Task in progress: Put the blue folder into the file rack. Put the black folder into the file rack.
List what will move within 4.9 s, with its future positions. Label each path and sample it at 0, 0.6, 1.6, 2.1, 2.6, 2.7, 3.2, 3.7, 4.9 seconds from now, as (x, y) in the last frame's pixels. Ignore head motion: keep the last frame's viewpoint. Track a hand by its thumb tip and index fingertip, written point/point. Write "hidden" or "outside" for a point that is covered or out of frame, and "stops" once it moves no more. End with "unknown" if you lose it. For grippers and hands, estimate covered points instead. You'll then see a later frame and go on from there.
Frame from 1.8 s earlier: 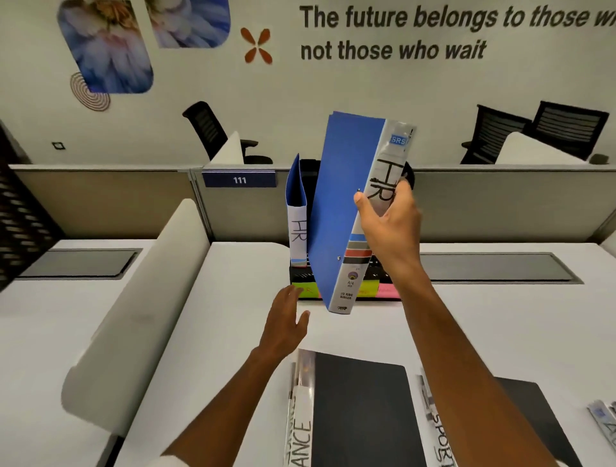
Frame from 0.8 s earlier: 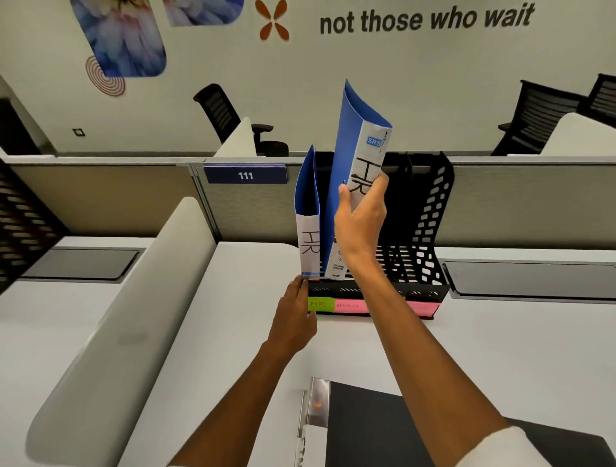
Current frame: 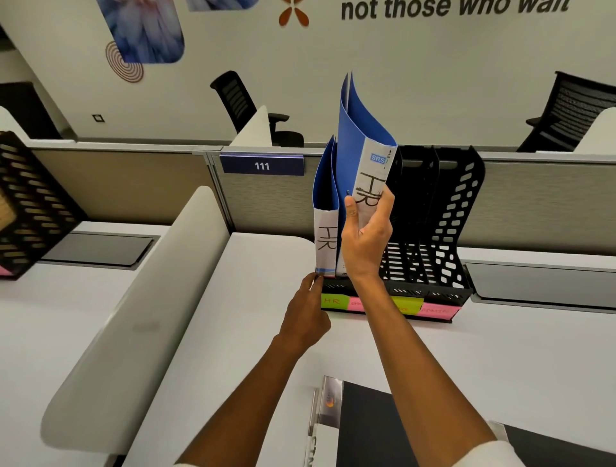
blue HR folder: (362, 178) (356, 187) (344, 202) (342, 208) (347, 222) stops
black FINANCE folder: (362, 430) (362, 430) (362, 430) (362, 430) (362, 430) (362, 430) (362, 430) (362, 430) (392, 398)
left hand: (323, 313)/(323, 273) (323, 314)/(327, 276) (322, 316)/(326, 276) (322, 316)/(324, 275) (316, 334)/(311, 294) (317, 351)/(309, 311) (319, 427)/(303, 391) outside outside
right hand: (349, 197)/(374, 184) (345, 214)/(370, 198) (346, 184)/(336, 169) (345, 213)/(336, 198) (362, 260)/(384, 224) (366, 286)/(387, 252) (377, 398)/(401, 365) outside outside

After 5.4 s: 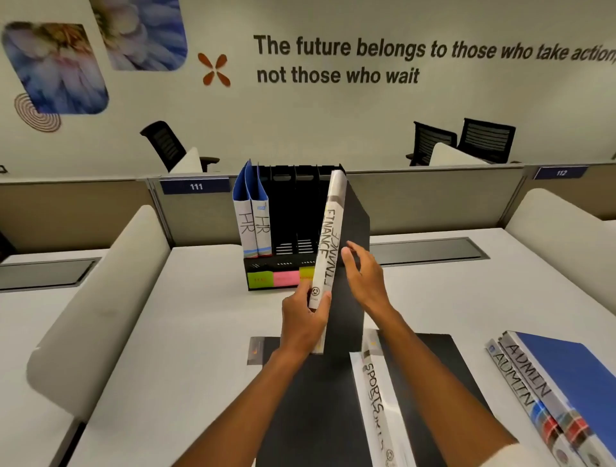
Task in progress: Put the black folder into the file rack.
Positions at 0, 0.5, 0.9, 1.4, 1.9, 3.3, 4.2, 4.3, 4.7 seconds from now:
black FINANCE folder: (339, 255) (353, 190) (335, 170) (327, 165) (314, 180) (318, 200) stops
black FINANCE folder: (313, 409) (313, 409) (313, 409) (313, 409) (313, 409) (313, 409) (313, 409) (313, 409) (331, 409)
left hand: (330, 292)/(321, 282) (354, 242)/(343, 235) (340, 229)/(324, 206) (319, 237)/(307, 219) (297, 269)/(291, 243) (287, 339)/(265, 316) (265, 431)/(243, 406) (262, 435)/(242, 414) (253, 440)/(236, 421)
right hand: (345, 251)/(348, 243) (354, 174)/(361, 170) (345, 167)/(350, 163) (330, 170)/(339, 161) (312, 195)/(321, 184) (312, 332)/(319, 311) (294, 456)/(305, 424) (288, 466)/(299, 431) outside/(298, 443)

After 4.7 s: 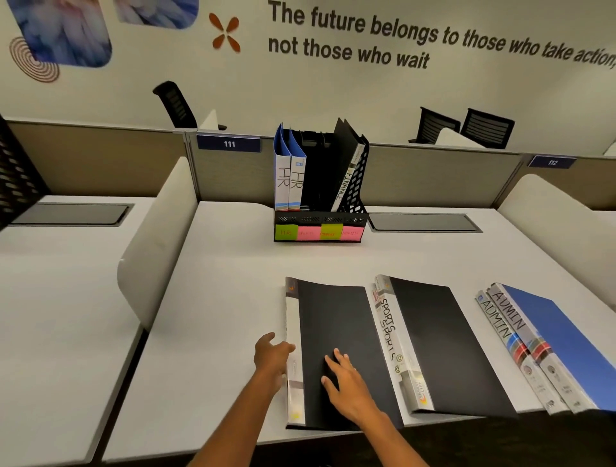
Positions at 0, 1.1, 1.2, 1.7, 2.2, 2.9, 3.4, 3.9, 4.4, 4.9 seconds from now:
black FINANCE folder: (337, 349) (378, 214) (387, 203) (403, 174) (380, 143) (353, 143) (342, 163) stops
left hand: (293, 345)/(276, 334) (389, 240)/(379, 222) (396, 235)/(383, 216) (414, 225)/(402, 198) (347, 227)/(335, 204) (323, 230)/(320, 206) (320, 232)/(318, 207) (332, 228)/(320, 208) (351, 246)/(335, 228) (375, 287)/(358, 268)
right hand: (322, 376)/(326, 353) (392, 207)/(394, 202) (398, 197)/(401, 193) (421, 175)/(426, 177) (394, 143)/(397, 139) (356, 162)/(360, 158) (343, 181)/(351, 172) (346, 200)/(354, 189) (363, 240)/(369, 228) (383, 278)/(392, 262)

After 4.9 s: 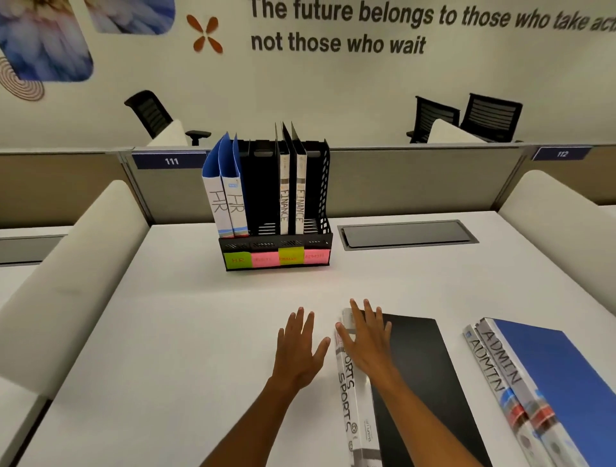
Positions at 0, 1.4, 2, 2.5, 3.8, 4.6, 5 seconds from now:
black SPORTS folder: (414, 385) (414, 385) (383, 364) (341, 305) (288, 208) (288, 142) (283, 138)
left hand: (326, 338)/(309, 311) outside/(356, 465) (373, 446)/(370, 437) (357, 415)/(346, 403) (287, 317)/(267, 294) (258, 275)/(241, 247) (256, 267)/(245, 239)
right hand: (339, 323)/(354, 299) outside/(414, 433) (431, 418)/(436, 384) (410, 361)/(412, 333) (276, 231)/(291, 215) (260, 159)/(278, 146) (257, 175)/(271, 165)

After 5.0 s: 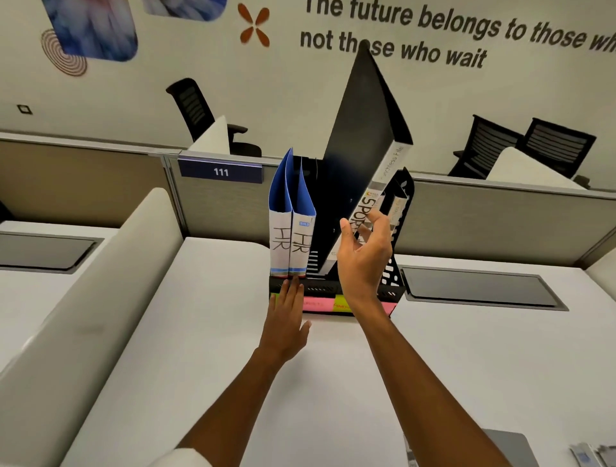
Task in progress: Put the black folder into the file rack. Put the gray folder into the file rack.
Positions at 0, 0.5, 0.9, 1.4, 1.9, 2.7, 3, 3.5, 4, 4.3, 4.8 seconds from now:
black SPORTS folder: (360, 164) (337, 186) (323, 211) (347, 219) stops
gray SPORTS folder: (505, 449) (505, 449) (505, 449) (505, 449) (505, 449) (505, 449) (505, 449) (505, 449) outside (482, 465) (448, 383)
left hand: (310, 319)/(300, 282) (298, 315)/(299, 284) (296, 317)/(299, 285) (300, 323)/(296, 287) (330, 383)/(314, 341) outside outside outside outside outside outside
right hand: (345, 221)/(363, 210) (319, 233)/(334, 221) (311, 252)/(322, 242) (319, 295)/(335, 270) (352, 369)/(367, 335) outside outside outside outside outside outside/(514, 456)

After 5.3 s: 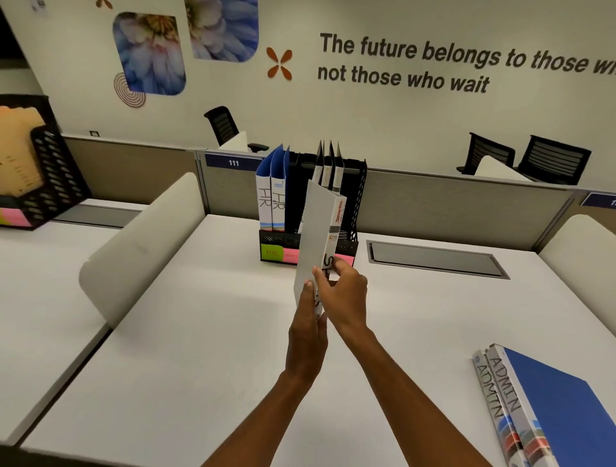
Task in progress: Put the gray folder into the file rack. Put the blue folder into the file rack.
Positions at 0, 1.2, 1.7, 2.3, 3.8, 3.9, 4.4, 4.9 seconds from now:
gray SPORTS folder: (319, 241) (316, 156) (309, 167) (303, 185) (298, 192) stops
left hand: (329, 308)/(312, 279) (271, 255)/(264, 234) (277, 254)/(275, 231) (275, 256)/(274, 232) (327, 313)/(323, 287) (339, 318)/(334, 292) (441, 370)/(423, 337) (542, 431)/(505, 395)
right hand: (314, 268)/(324, 260) (295, 165)/(312, 162) (291, 181)/(306, 178) (286, 206)/(299, 203) (342, 308)/(367, 291) (356, 314)/(382, 297) (470, 350)/(498, 332) (571, 417)/(600, 404)

